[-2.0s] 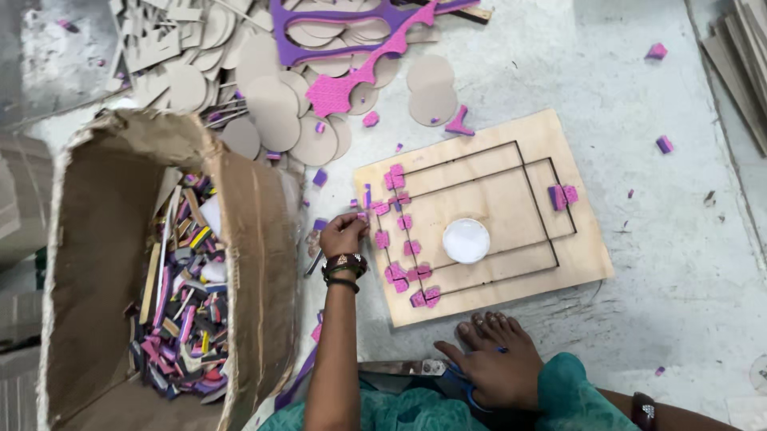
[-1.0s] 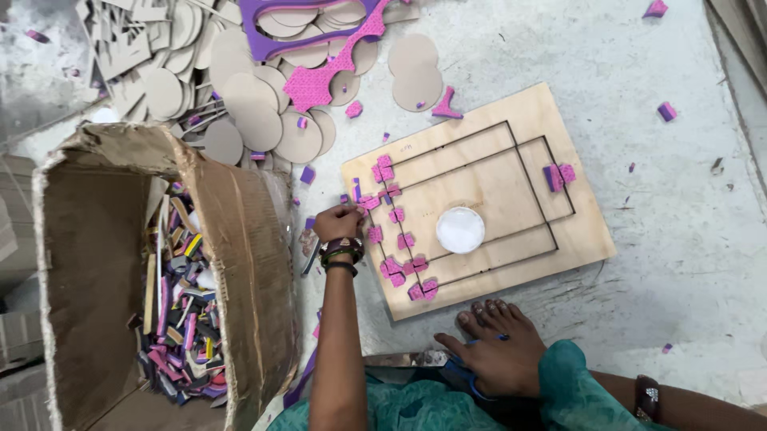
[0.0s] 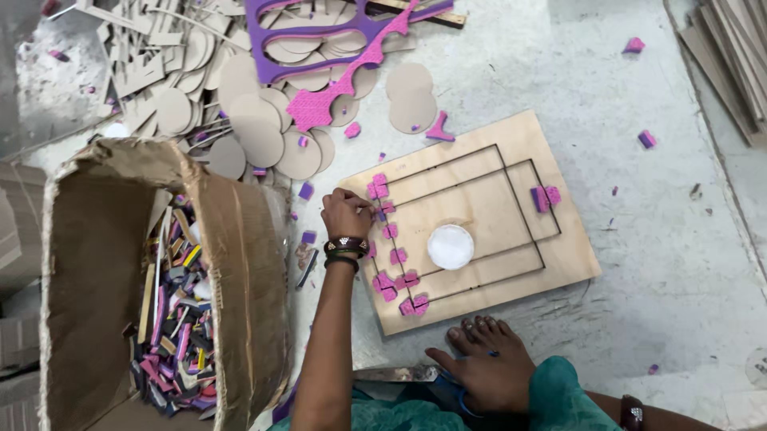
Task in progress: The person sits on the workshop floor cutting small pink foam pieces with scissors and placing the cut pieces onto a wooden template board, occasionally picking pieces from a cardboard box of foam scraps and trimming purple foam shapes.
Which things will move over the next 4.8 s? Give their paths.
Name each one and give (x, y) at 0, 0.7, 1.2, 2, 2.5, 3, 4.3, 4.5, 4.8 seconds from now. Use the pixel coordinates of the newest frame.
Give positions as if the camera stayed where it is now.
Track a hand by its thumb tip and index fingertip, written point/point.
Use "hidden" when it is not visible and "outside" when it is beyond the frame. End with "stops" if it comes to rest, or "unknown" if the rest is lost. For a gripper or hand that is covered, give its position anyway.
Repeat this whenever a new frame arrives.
blue-handled scissors: (425, 375) (425, 375) (425, 375) (424, 374) (427, 366) (428, 348) (407, 338) (417, 341) (419, 365)
tiny pink foam piece: hidden hidden hidden hidden (301, 307) (321, 339) (331, 344) (325, 340) (322, 336)
left hand: (369, 210)/(370, 208) (363, 209)/(365, 205) (362, 219)/(366, 209) (375, 224)/(374, 216) (306, 316)/(293, 309) (327, 351)/(315, 334) (333, 349)/(328, 332) (322, 349)/(320, 340) (321, 343)/(313, 332)
right hand: (464, 392)/(427, 346) (471, 389)/(435, 349) (475, 390)/(436, 347) (471, 387)/(436, 345) (470, 398)/(437, 347) (448, 407)/(432, 334) (419, 388)/(407, 336) (434, 386)/(422, 326) (465, 402)/(428, 350)

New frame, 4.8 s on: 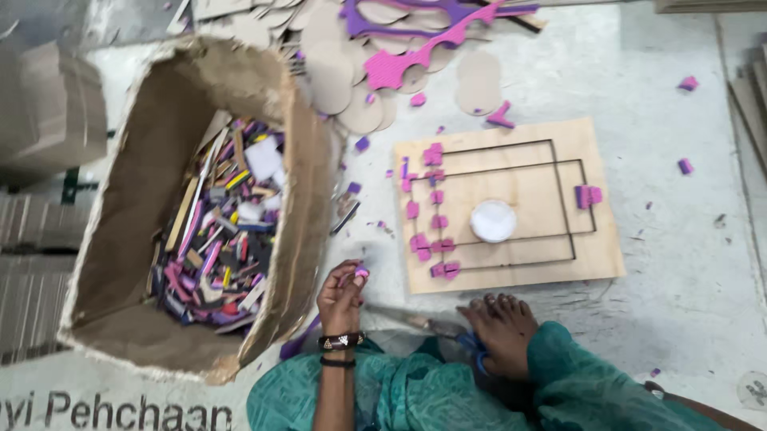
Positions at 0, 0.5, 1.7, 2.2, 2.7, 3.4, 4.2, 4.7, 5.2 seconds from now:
tiny pink foam piece: (361, 273) (411, 188) (414, 179) hidden hidden hidden hidden hidden hidden
left hand: (359, 280)/(353, 268) (418, 188)/(416, 178) (413, 178)/(413, 172) (427, 182)/(429, 176) (432, 180)/(429, 178) (434, 178)/(435, 172) stops
right hand: (488, 360)/(461, 306) (499, 343)/(472, 304) (502, 334)/(476, 291) (504, 335)/(476, 294) (506, 330)/(479, 292) (506, 332)/(483, 294) (511, 331)/(487, 294) (508, 326)/(487, 296) (501, 341)/(474, 303)

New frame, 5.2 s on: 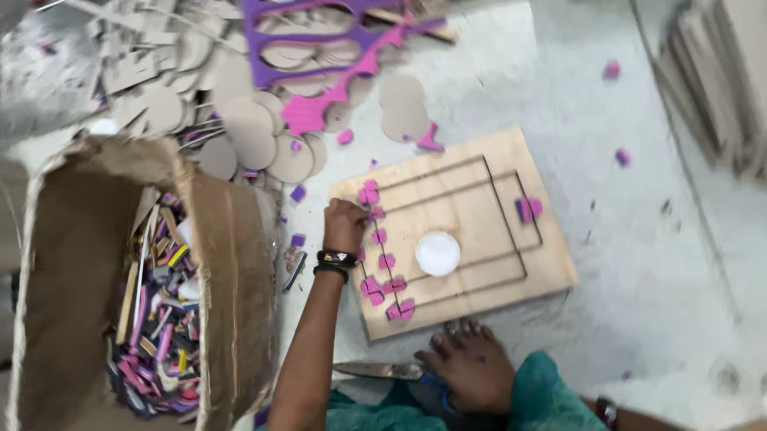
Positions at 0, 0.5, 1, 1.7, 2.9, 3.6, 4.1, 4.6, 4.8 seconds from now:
left hand: (364, 220)/(370, 215) (296, 273)/(296, 262) (283, 313)/(284, 300) (294, 281)/(293, 272) (297, 281)/(295, 271) (300, 285)/(298, 273) (305, 297)/(307, 294) (368, 338)/(350, 311) (362, 344)/(336, 312)
right hand: (451, 393)/(421, 356) (444, 401)/(408, 361) (416, 367)/(392, 336) (345, 218)/(327, 198) (343, 208)/(324, 179) (363, 201)/(358, 172) (591, 224)/(611, 209) (557, 253)/(597, 228) (560, 265)/(605, 238)

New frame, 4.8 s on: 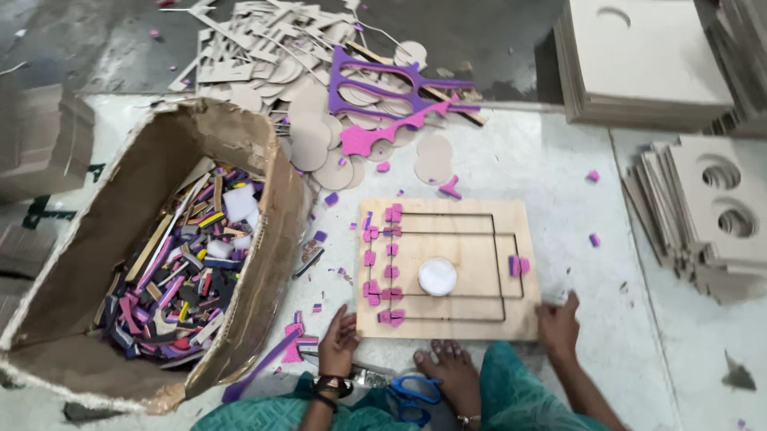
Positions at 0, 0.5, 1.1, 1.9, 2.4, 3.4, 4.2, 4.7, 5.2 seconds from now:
wooden template board: (447, 267) (434, 276) (436, 266) (438, 259) stops
small white glue cup: (436, 277) (419, 274) (423, 267) (427, 236) stops
pink foam block with purple underside: (382, 168) (382, 168) (382, 168) (382, 168) (382, 168) (383, 166) (343, 305) (363, 300) (374, 306)
thin purple foam sliver: (368, 220) (380, 197) (388, 192) (471, 174) (496, 159) stops
left hand: (360, 332)/(345, 298) (314, 294)/(294, 277) (382, 322)/(352, 301) (387, 242)/(366, 215) (360, 244)/(344, 222) (385, 155)/(389, 143) (341, 304)/(342, 282) (349, 300)/(350, 281) (354, 296)/(361, 287)
right hand: (540, 302)/(577, 289) (408, 387)/(392, 375) (436, 326)/(437, 300) (524, 313)/(548, 293) (506, 196)/(518, 167) (543, 177)/(558, 157) (423, 257)/(420, 227) (434, 253)/(445, 232) (390, 300)/(379, 278)

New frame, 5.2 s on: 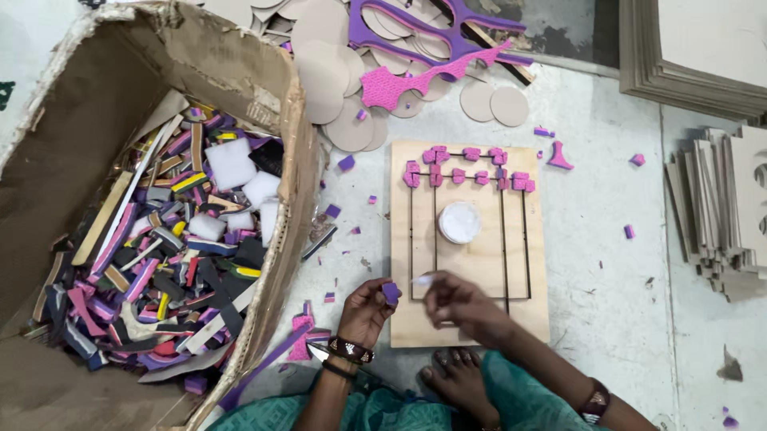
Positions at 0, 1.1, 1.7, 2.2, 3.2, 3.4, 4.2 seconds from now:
pink foam block with purple underside: (391, 292) (391, 302) (377, 289) (377, 252) (407, 217) stops
left hand: (382, 294)/(388, 281) (383, 300)/(391, 290) (379, 291)/(381, 271) (388, 258)/(388, 239) (421, 220)/(433, 189) (421, 218)/(433, 190) (423, 218)/(429, 205)
right hand: (442, 315)/(425, 284) (422, 347)/(402, 293) (448, 382)/(426, 347) (463, 386)/(440, 367) (460, 381)/(440, 362) (462, 380)/(444, 362) (457, 382)/(436, 364)

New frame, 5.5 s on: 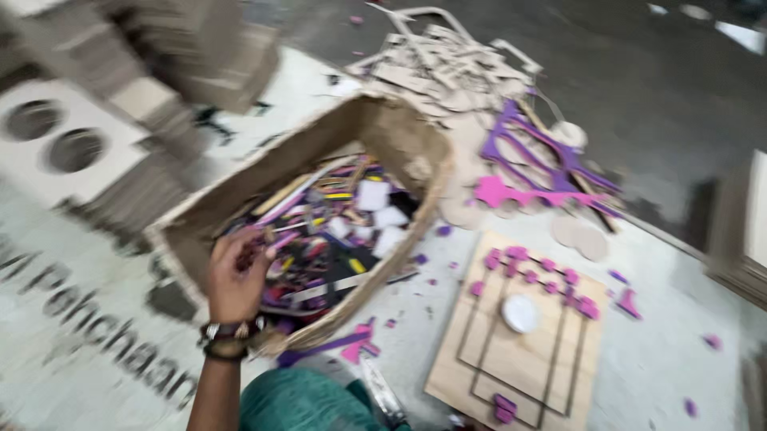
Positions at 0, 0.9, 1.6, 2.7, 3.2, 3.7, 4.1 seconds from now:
scalloped pink and purple foam strip: (539, 198) (537, 196) (530, 182) (377, 261) (370, 278) stops
small purple foam block: (421, 259) (421, 259) (421, 259) (421, 259) (410, 302) (398, 353) (408, 360)
left hand: (270, 252)/(263, 233) (515, 195)/(520, 178) (497, 185)/(495, 177) (353, 288)/(346, 268) (442, 257)/(445, 252) (412, 353)/(413, 339) (414, 373)/(417, 350)
right hand: (441, 398)/(442, 383) outside/(568, 411) (603, 404)/(605, 387) outside/(466, 416) outside/(483, 405) (484, 412)/(475, 378) outside/(434, 371)

